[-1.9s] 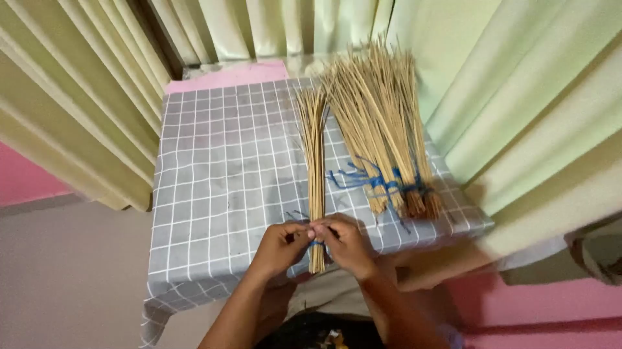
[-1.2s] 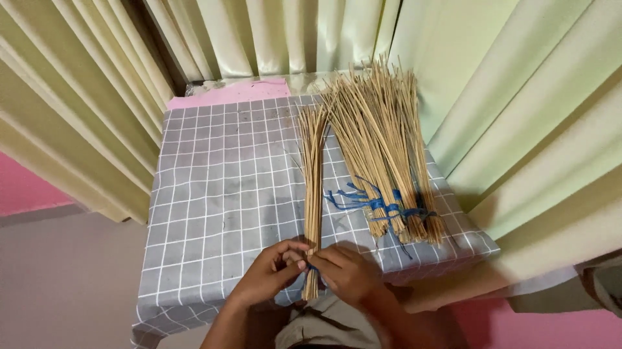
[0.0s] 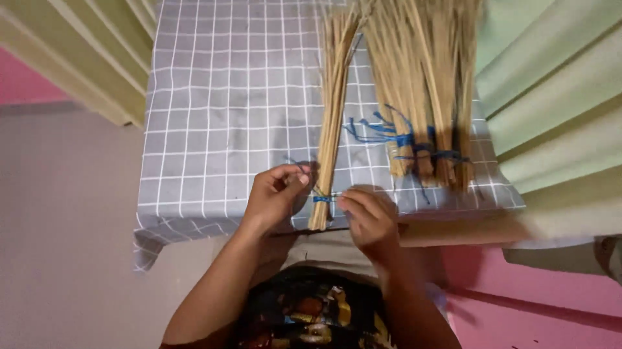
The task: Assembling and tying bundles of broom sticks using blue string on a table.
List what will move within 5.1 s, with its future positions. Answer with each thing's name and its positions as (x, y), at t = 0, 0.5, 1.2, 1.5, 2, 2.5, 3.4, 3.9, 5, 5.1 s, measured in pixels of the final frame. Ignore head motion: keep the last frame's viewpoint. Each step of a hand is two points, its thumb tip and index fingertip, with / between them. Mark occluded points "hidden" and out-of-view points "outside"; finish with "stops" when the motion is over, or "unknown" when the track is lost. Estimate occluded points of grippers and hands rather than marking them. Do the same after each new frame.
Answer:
thin broom stick bundle with blue string: (329, 121) (347, 123) (349, 117) (350, 113) (361, 98) (271, 127) (301, 83) (315, 37) (284, 56) (267, 60)
left hand: (309, 175)/(309, 168) (307, 167)/(312, 164) (300, 163)/(304, 161) (275, 164)/(267, 131) (270, 165)/(255, 137) (252, 163)/(245, 150) stops
right hand: (345, 203)/(338, 201) (372, 200)/(365, 193) (387, 193)/(381, 189) (334, 214)/(343, 182) (401, 198)/(382, 164) (343, 203)/(336, 173) (344, 152)/(340, 125) (345, 142)/(355, 105) (323, 128)/(321, 99) (315, 145)/(314, 113)

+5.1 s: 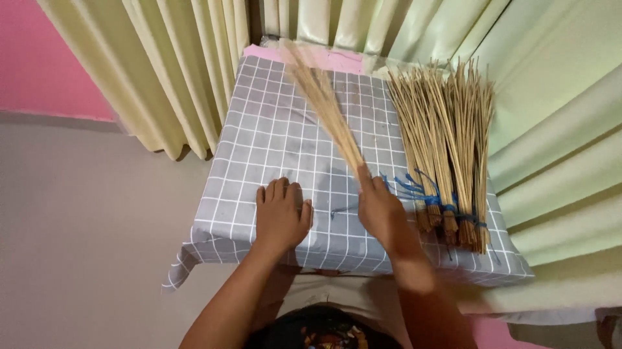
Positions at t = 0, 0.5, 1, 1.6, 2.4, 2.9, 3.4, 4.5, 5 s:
thin broom stick bundle with blue string: (333, 123) (343, 142) (350, 150) (364, 194) (367, 188) (486, 138) (471, 147) (477, 157) (477, 157)
left hand: (308, 201)/(297, 190) (309, 200)/(298, 188) (309, 200)/(297, 189) (309, 201)/(299, 188) (310, 201)/(301, 189) (311, 202)/(301, 187) (313, 201)/(300, 189) (312, 153)/(327, 111) (393, 103)/(379, 60)
right hand: (362, 193)/(362, 168) (379, 215)/(375, 190) (397, 237)/(396, 207) (428, 287)/(417, 266) (419, 288)/(418, 279) (494, 240)/(496, 209) (459, 210)/(483, 175) (359, 169)/(361, 148) (398, 111)/(375, 109)

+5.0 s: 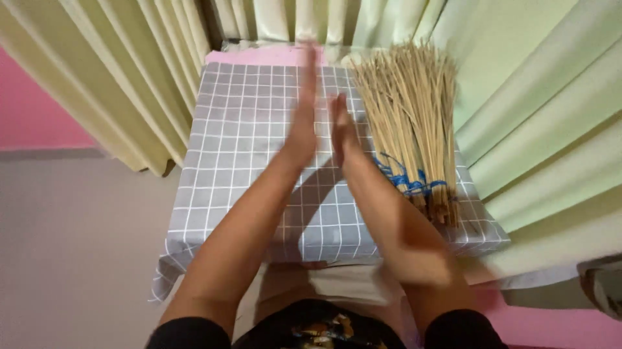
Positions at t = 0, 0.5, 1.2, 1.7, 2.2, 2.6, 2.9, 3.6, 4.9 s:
left hand: (326, 88)/(308, 47) (349, 122)/(342, 49) (309, 73)/(315, 57) unknown
right hand: (346, 95)/(331, 97) (342, 66)/(324, 54) (388, 89)/(354, 59) (462, 118)/(476, 146) (420, 222)/(420, 210) (445, 125)/(413, 70) (322, 104)/(331, 71) (327, 78)/(325, 66) (304, 156)/(302, 95)

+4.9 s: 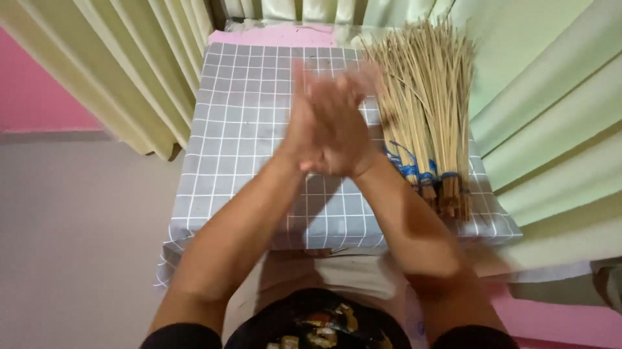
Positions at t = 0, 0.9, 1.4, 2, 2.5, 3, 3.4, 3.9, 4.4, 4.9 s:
left hand: (280, 61)/(354, 57) (261, 234)/(258, 220) (214, 206)/(230, 221) (245, 199)/(260, 211) (241, 169)/(245, 186) (248, 166)/(252, 179) (274, 135)/(287, 127) (297, 105)/(301, 101) (261, 118)/(234, 112) (305, 79)/(298, 48)
right hand: (309, 152)/(308, 89) (493, 239)/(507, 219) (466, 232)/(479, 214) (459, 229)/(473, 214) (458, 232)/(471, 214) (447, 226)/(459, 211) (458, 230)/(474, 217) (462, 234)/(471, 222) (463, 232)/(469, 221) (469, 232)/(471, 223)

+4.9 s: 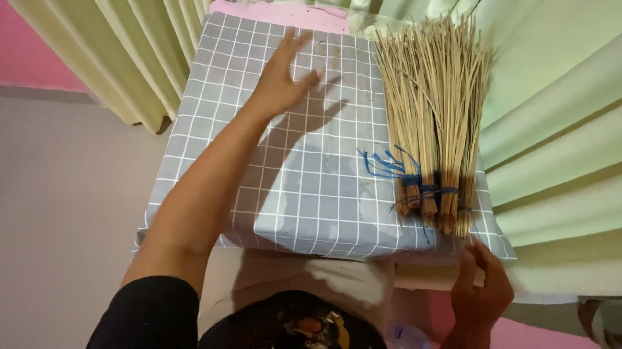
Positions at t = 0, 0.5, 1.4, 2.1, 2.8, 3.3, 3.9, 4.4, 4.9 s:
slim broom stick bundle with dark tie: (471, 145) (471, 145) (471, 145) (479, 148) (553, 177) (479, 130) (481, 147) (493, 150) (493, 150)
left hand: (314, 68)/(310, 32) (285, 71)/(325, 47) (274, 195)/(245, 144) (266, 194)/(245, 161) (258, 192)/(244, 162) (258, 192)/(249, 169) (264, 192)/(252, 173) stops
right hand: (473, 254)/(475, 244) (330, 113)/(345, 78) (472, 185)/(490, 165) (473, 204)/(476, 208) (532, 265)/(540, 247) (471, 193)/(481, 168) (462, 197)/(467, 186) (483, 194)/(499, 185) (411, 172)/(413, 183)

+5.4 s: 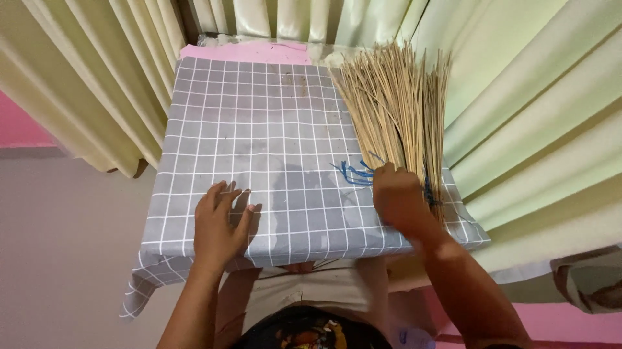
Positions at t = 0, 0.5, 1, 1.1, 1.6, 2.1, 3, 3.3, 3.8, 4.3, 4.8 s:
thick broom stick bundle with blue string: (369, 134) (371, 131) (372, 136) (375, 143) (400, 136) (344, 133) (194, 138) (198, 135) (224, 131) (283, 114) (278, 116)
left hand: (252, 207)/(241, 192) (251, 208)/(241, 192) (251, 208)/(240, 193) (250, 208)/(240, 192) (249, 209)/(241, 193) (269, 217)/(269, 202) (265, 197)/(262, 197) (265, 196)/(262, 197) (282, 178)/(278, 188) (278, 192)/(240, 183) (297, 195)/(296, 192)
right hand: (383, 181)/(384, 186) (377, 185)/(380, 159) (388, 197)/(377, 180) (394, 198)/(383, 183) (452, 183)/(451, 175) (396, 256)/(411, 235) (434, 195)/(428, 180) (403, 197)/(403, 182) (280, 224)/(283, 233) (300, 195)/(298, 209) (300, 200)/(300, 210)

